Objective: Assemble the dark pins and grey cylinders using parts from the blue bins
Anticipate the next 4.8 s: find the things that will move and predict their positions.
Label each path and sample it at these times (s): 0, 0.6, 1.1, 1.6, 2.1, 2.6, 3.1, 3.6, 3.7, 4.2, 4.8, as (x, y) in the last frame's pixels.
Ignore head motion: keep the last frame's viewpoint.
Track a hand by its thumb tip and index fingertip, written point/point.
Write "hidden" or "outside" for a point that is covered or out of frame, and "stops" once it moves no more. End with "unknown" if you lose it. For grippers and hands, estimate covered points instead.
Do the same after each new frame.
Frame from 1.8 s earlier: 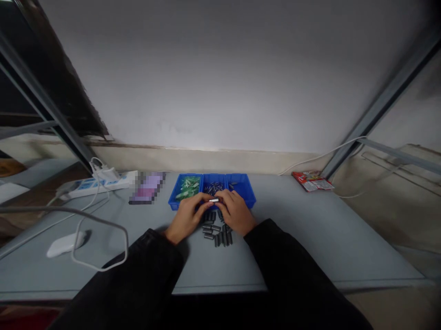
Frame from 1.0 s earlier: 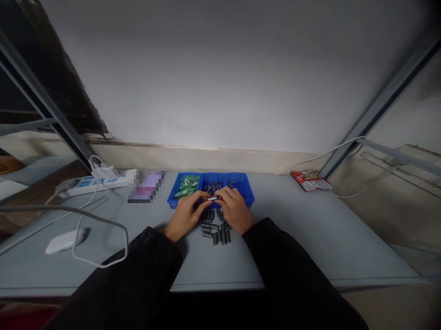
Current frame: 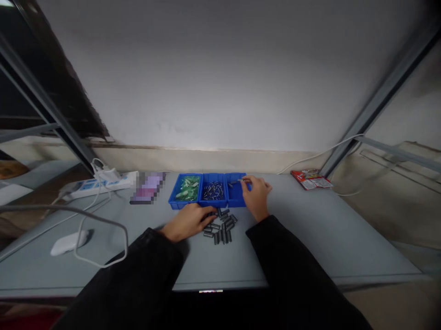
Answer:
left hand: (215, 216)/(218, 214) (217, 215)/(221, 210) (218, 216)/(219, 212) (218, 216)/(216, 211) (219, 216)/(217, 211) (219, 212)/(219, 203) (217, 210)/(216, 200) (212, 201)/(211, 201) stops
right hand: (243, 180)/(241, 180) (243, 184)/(239, 184) (232, 192)/(231, 194) (232, 192)/(232, 196) (232, 188)/(229, 190) (221, 200)/(217, 201) (216, 203)/(213, 196) (217, 204)/(211, 197) (217, 202)/(212, 198) (218, 199)/(216, 201) (218, 198)/(216, 200)

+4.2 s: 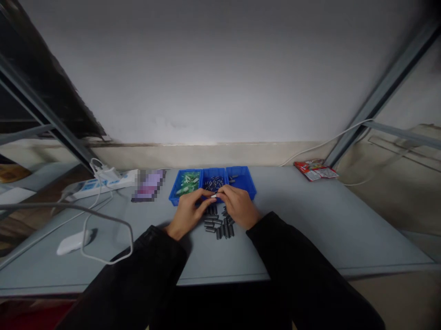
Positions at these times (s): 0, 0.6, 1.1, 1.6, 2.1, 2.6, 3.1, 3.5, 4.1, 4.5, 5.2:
grey cylinder: (214, 195) (214, 194) (214, 194) (215, 195) (215, 194) (214, 194) (214, 194) (214, 193) (214, 194) (215, 193) (243, 174)
left hand: (215, 199)/(213, 196) (214, 198)/(214, 195) (213, 196)/(213, 194) (215, 198)/(214, 196) (214, 197)/(213, 195) (213, 196)/(213, 195) (214, 197)/(213, 195) (213, 197)/(212, 195) (213, 196)/(213, 195) (213, 196)/(213, 195) (221, 208)/(224, 206)
right hand: (218, 193)/(216, 196) (218, 193)/(216, 195) (217, 195)/(215, 195) (218, 193)/(217, 197) (219, 194)/(216, 195) (218, 194)/(215, 193) (218, 194)/(215, 195) (217, 195)/(214, 193) (218, 195)/(215, 196) (218, 193)/(216, 196) (247, 175)/(246, 174)

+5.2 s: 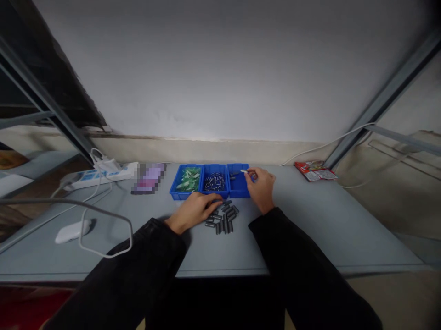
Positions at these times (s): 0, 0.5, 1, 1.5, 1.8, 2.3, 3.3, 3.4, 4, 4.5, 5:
grey cylinder: (227, 202) (228, 201) (227, 201) (228, 200) (225, 193) (224, 189) (219, 187) stops
left hand: (221, 203)/(224, 202) (225, 202)/(224, 201) (225, 204)/(222, 205) (226, 203)/(225, 202) (225, 197)/(225, 194) (225, 193)/(225, 188) (217, 192)/(218, 189) stops
right hand: (248, 173)/(247, 172) (245, 172)/(242, 173) (246, 171)/(242, 178) (241, 175)/(238, 179) (228, 186)/(228, 191) (227, 185)/(228, 195) (223, 191)/(220, 187) (223, 190)/(220, 187) (221, 190)/(220, 190) stops

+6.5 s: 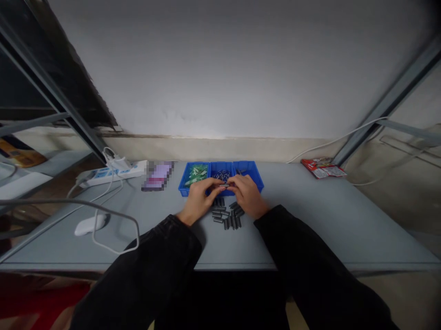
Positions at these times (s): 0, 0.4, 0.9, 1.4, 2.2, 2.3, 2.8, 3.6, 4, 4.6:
grey cylinder: (225, 185) (235, 172) (247, 172) hidden hidden hidden hidden hidden hidden hidden
left hand: (224, 187)/(225, 185) (220, 189)/(221, 189) (219, 199)/(221, 200) (218, 202)/(218, 204) (224, 206)/(221, 203) (223, 205)/(221, 202) (224, 205)/(220, 202) (222, 206)/(221, 202) (222, 205)/(223, 203) (222, 200)/(223, 199)
right hand: (228, 186)/(227, 188) (240, 173)/(238, 173) (251, 172)/(250, 172) (222, 198)/(221, 212) (231, 177)/(238, 189) (232, 176)/(238, 188) (231, 178)/(237, 190) (225, 182)/(230, 194) (224, 185)/(230, 196) (223, 189)/(224, 195)

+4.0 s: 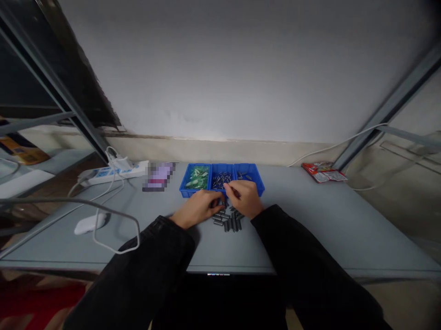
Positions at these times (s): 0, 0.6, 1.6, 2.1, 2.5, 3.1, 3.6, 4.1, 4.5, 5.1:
left hand: (222, 206)/(223, 204) (223, 201)/(224, 200) (218, 188)/(218, 187) stops
right hand: (226, 186)/(231, 197) (224, 190)/(225, 196) (223, 188)/(219, 186) (224, 187)/(222, 192) (224, 188)/(219, 187) stops

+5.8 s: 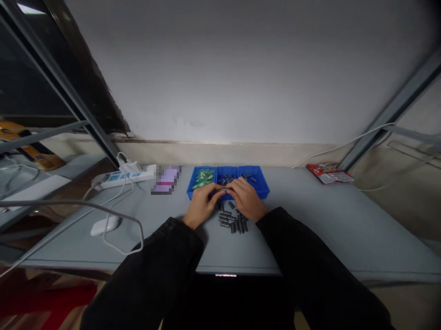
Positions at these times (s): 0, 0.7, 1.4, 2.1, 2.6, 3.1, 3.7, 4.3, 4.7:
grey cylinder: (226, 189) (227, 189) (227, 190) (236, 178) (249, 177) (248, 178) hidden hidden hidden
grey cylinder: hidden hidden hidden (231, 205) (231, 205) (231, 205) (225, 192) stops
left hand: (224, 192)/(225, 191) (225, 192)/(226, 191) (225, 192)/(226, 192) (224, 192)/(224, 192) (230, 205)/(232, 200) (231, 206)/(230, 205) (228, 196)/(229, 192) (225, 191)/(225, 189) (227, 192)/(226, 190)
right hand: (229, 191)/(225, 193) (228, 191)/(226, 193) (228, 190)/(227, 195) (238, 180)/(235, 181) (252, 176)/(250, 177) (252, 174)/(249, 175) (228, 191)/(232, 197) (228, 190)/(227, 190) (229, 189)/(228, 192)

